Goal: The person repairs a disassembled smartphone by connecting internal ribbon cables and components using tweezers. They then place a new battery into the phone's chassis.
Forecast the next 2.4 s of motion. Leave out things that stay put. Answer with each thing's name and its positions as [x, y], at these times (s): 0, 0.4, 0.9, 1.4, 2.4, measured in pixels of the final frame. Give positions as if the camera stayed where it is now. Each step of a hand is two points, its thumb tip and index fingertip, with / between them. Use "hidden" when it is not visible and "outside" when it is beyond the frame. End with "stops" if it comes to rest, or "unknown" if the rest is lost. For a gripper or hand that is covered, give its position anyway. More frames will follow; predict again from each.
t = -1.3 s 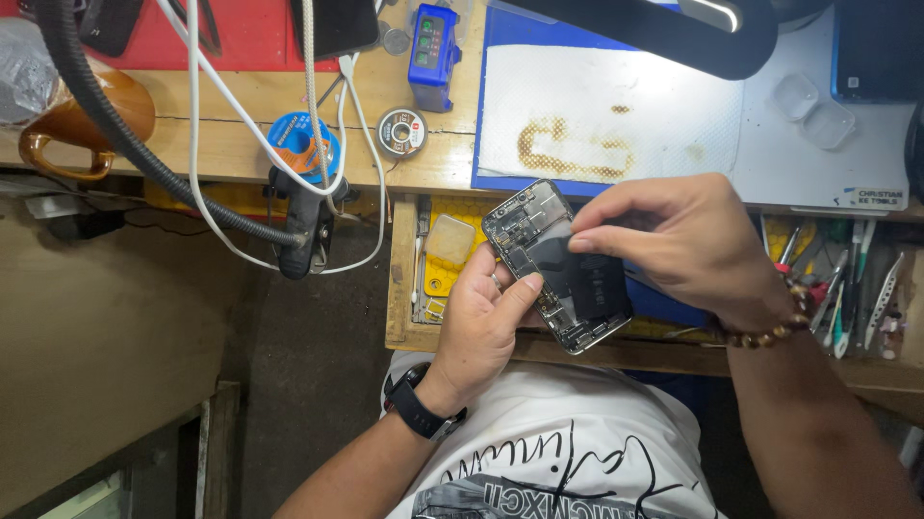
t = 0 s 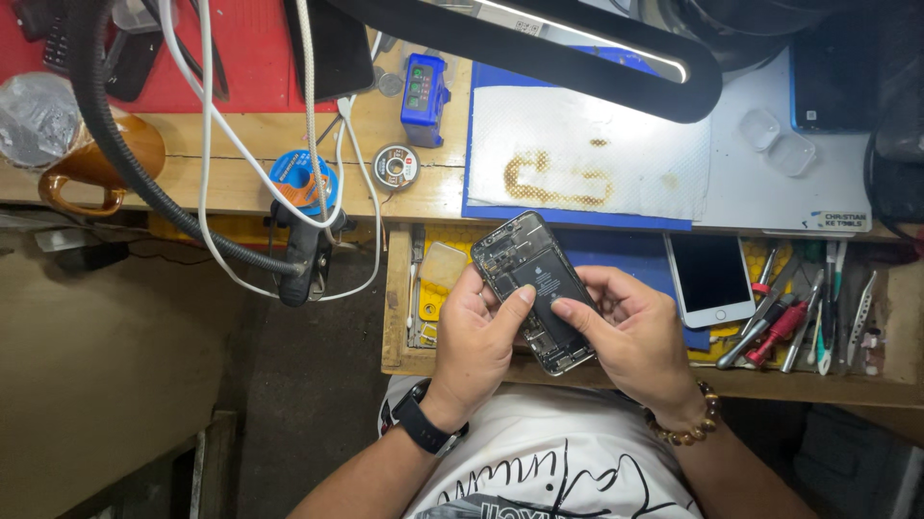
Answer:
opened smartphone chassis: [536, 293] [538, 279] [566, 257] [560, 254] [562, 250]
black phone battery: [554, 294] [553, 277] [580, 251] stops
left hand: [528, 290]/[524, 260] [525, 275]/[517, 248] [548, 265]/[556, 254] [546, 260]/[547, 242] [563, 267]/[558, 244]
right hand: [562, 305]/[557, 276] [580, 309]/[574, 280] [605, 279]/[606, 233] [569, 311]/[589, 272] [571, 309]/[588, 274]

